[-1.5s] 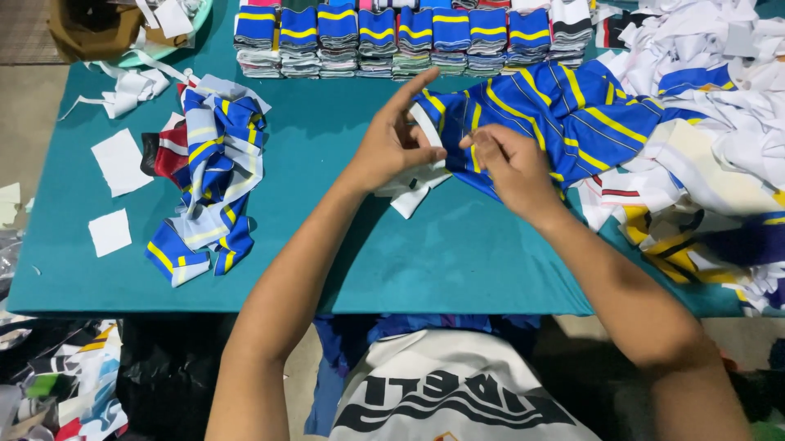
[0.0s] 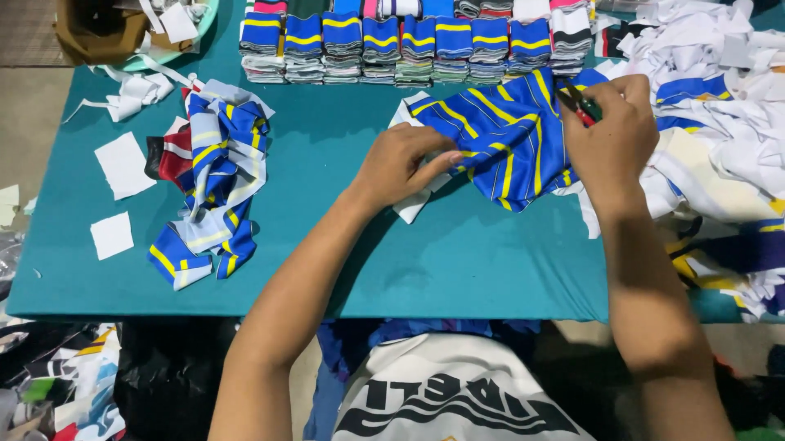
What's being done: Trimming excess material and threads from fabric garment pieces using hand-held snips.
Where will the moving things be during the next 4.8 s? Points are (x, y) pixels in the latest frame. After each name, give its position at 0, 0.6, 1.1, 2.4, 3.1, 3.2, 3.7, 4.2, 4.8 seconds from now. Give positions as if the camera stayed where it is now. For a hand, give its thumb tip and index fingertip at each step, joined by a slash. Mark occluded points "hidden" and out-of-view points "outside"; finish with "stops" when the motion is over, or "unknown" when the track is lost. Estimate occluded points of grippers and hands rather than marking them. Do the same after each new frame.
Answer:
blue fabric piece with yellow stripes: (509, 137) (504, 136) (537, 141) (518, 137) (522, 143) (515, 144) (516, 142) (510, 142) (518, 142)
red-handled thread snips: (580, 105) (558, 113) (483, 120) (504, 122) (532, 116) (527, 116) (533, 110) (524, 120) (514, 119)
left hand: (460, 158)/(459, 157) (394, 94)/(404, 98) (466, 114)/(459, 99) (405, 84)/(396, 68) (453, 114)/(467, 126) (465, 130)/(464, 151) (467, 119)/(467, 157) (434, 99)/(437, 126) (465, 149)/(448, 76)
right hand: (564, 97)/(583, 95) (555, 120)/(556, 101) (469, 136)/(465, 91) (494, 113)/(498, 110) (485, 124)/(487, 125) (481, 127)/(482, 121) (498, 107)/(492, 101) (501, 113)/(499, 118) (484, 125)/(484, 115)

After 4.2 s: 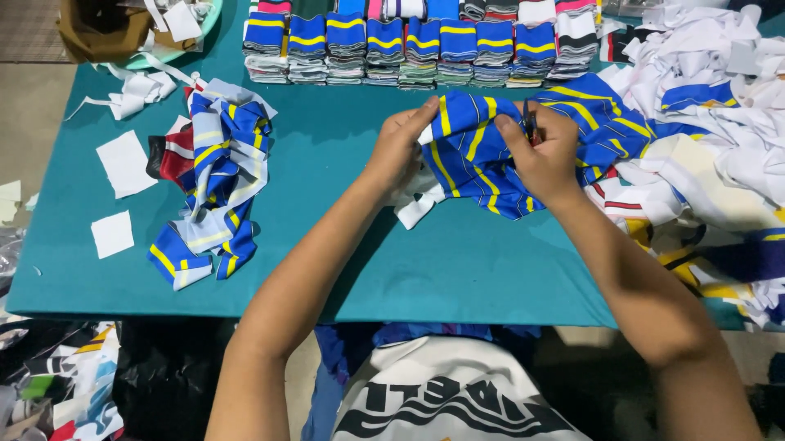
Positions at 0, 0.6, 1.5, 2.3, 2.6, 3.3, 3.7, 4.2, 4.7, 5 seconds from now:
blue fabric piece with yellow stripes: (515, 147) (523, 147) (497, 142) (548, 135) (540, 132) (542, 129) stops
red-handled thread snips: (530, 125) (520, 124) (512, 128) (506, 110) (476, 135) (465, 149) stops
left hand: (439, 103)/(442, 130) (470, 153)/(454, 79) (348, 65)/(353, 48) (444, 116)/(450, 92) (440, 115)/(450, 87) (436, 130)/(446, 96) (443, 131)/(441, 83) (459, 143)/(460, 93) (464, 145)/(454, 80) (464, 145)/(453, 80)
right hand: (506, 117)/(504, 123) (489, 130)/(490, 120) (491, 142)/(498, 111) (489, 120)/(479, 113) (480, 124)/(459, 137) (467, 126)/(463, 179) (475, 130)/(459, 170) (475, 136)/(473, 167) (477, 134)/(463, 164) (474, 134)/(463, 166)

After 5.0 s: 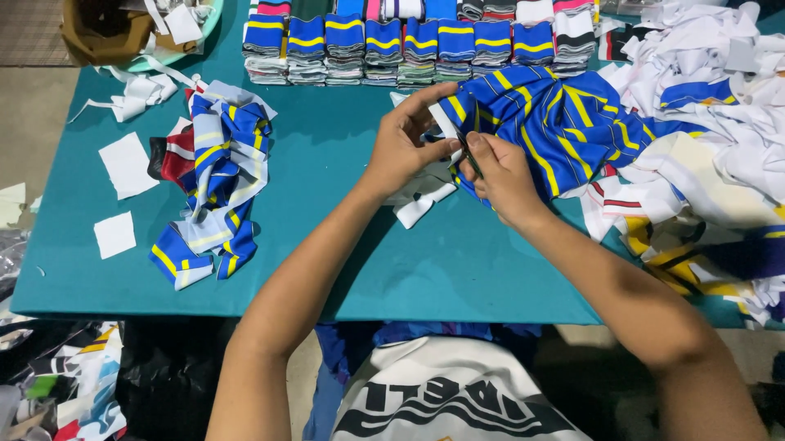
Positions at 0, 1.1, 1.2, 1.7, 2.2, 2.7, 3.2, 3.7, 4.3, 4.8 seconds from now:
blue fabric piece with yellow stripes: (543, 126) (545, 129) (545, 129) (545, 130) (546, 128) (531, 129) (506, 106) (514, 127) (517, 106) (541, 115)
red-handled thread snips: (467, 152) (472, 154) (472, 155) (472, 156) (473, 155) (510, 135) (566, 99) (554, 107) (622, 63) (496, 146)
left hand: (461, 144)/(450, 80) (467, 157)/(464, 89) (467, 158)/(465, 90) (470, 164)/(467, 89) (470, 167)/(469, 88) (432, 108)/(436, 74) (383, 74)/(378, 37) (434, 121)/(450, 114) (436, 124)/(442, 72) (441, 125)/(454, 95)
right hand: (472, 134)/(461, 166) (476, 130)/(461, 160) (476, 130)/(462, 160) (472, 133)/(471, 160) (473, 132)/(473, 163) (482, 127)/(493, 115) (566, 96)/(567, 85) (528, 104)/(562, 96) (608, 62)/(606, 44) (478, 144)/(475, 151)

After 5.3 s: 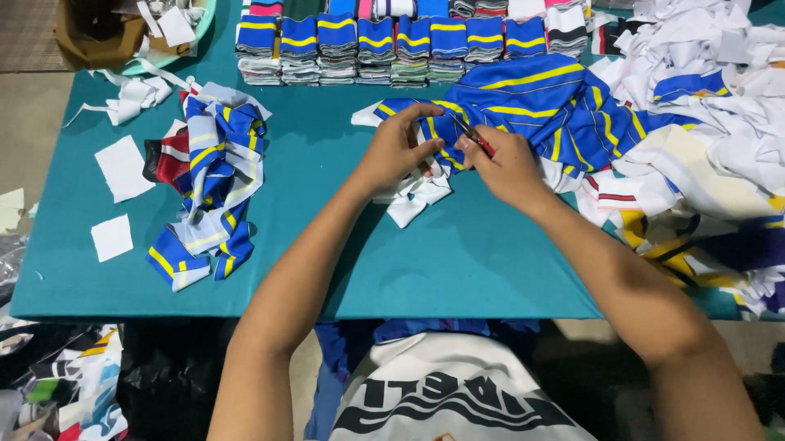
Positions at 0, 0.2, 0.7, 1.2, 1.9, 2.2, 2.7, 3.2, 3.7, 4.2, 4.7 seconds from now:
red-handled thread snips: (476, 138) (476, 137) (479, 137) (472, 144) (447, 144) (449, 148) (450, 150) (450, 148) (456, 151) stops
left hand: (438, 147)/(444, 113) (442, 139)/(450, 115) (431, 134)/(444, 111) (433, 136)/(435, 105) (428, 137)/(422, 84) (444, 153)/(440, 86) (444, 158)/(435, 80) (443, 158)/(434, 84) (447, 165)/(439, 83) (449, 165)/(432, 77) (452, 181)/(443, 82)
right hand: (462, 140)/(464, 162) (464, 138)/(465, 161) (464, 130)/(465, 155) (458, 140)/(453, 142) (459, 133)/(453, 170) (459, 143)/(442, 155) (454, 138)/(450, 169) (455, 134)/(455, 170) stops

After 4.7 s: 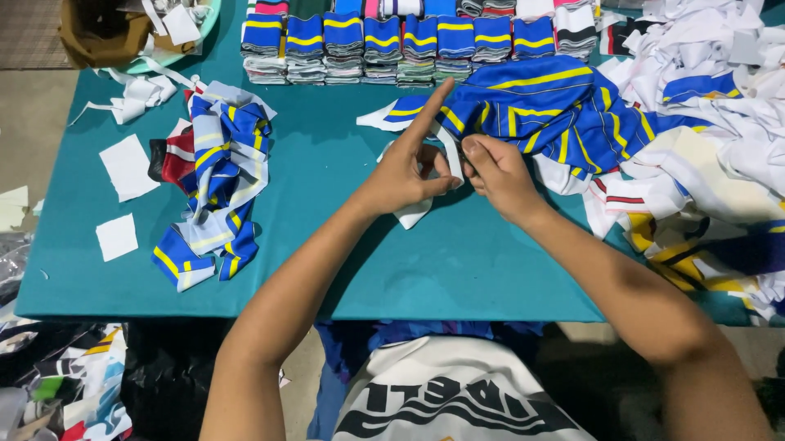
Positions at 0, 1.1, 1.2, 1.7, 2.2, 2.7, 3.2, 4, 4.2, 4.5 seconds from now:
blue fabric piece with yellow stripes: (546, 110) (545, 112) (544, 112) (544, 112) (545, 111) (538, 111) (506, 114) (506, 136) (511, 140) (537, 110)
red-handled thread snips: (464, 153) (464, 157) (464, 156) (464, 155) (463, 155) (499, 147) (533, 104) (594, 83) (553, 116) (630, 64)
left hand: (460, 182)/(452, 83) (456, 181)/(449, 82) (456, 182)/(450, 81) (456, 184)/(451, 83) (457, 184)/(456, 88) (445, 167)/(423, 68) (372, 85)/(375, 56) (417, 127)/(425, 101) (404, 140)/(424, 109) (404, 118)/(426, 92)
right hand: (464, 144)/(463, 166) (464, 145)/(461, 165) (464, 146)/(461, 165) (465, 143)/(460, 161) (462, 144)/(465, 168) (470, 143)/(468, 146) (533, 112)/(535, 94) (567, 68)/(576, 78) (541, 125)/(551, 112) (627, 59)/(626, 60)

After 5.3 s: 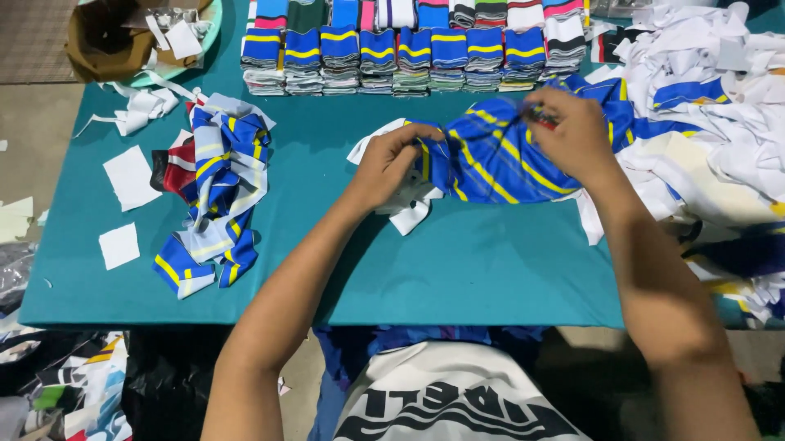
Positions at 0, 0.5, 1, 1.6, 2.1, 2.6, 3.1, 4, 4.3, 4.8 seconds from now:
blue fabric piece with yellow stripes: (515, 147) (514, 133) (505, 141) (518, 135) (524, 132) (529, 133) stops
red-handled thread snips: (540, 116) (519, 128) (523, 137) (499, 146) (452, 167) stops
left hand: (414, 148)/(442, 133) (423, 153)/(440, 125) (413, 141)/(422, 118) (420, 144)/(423, 97) (427, 146)/(418, 84) (427, 145)/(419, 90) (437, 149)/(431, 91) (434, 160)/(425, 85) (446, 161)/(428, 91) (442, 148)/(423, 93)
right hand: (531, 122)/(523, 96) (526, 134)/(520, 124) (521, 151)/(518, 121) (477, 145)/(477, 156) (461, 149)/(459, 189) (463, 148)/(464, 193) (462, 150)/(446, 181) (465, 144)/(454, 180) (467, 143)/(457, 179) (461, 147)/(448, 179)

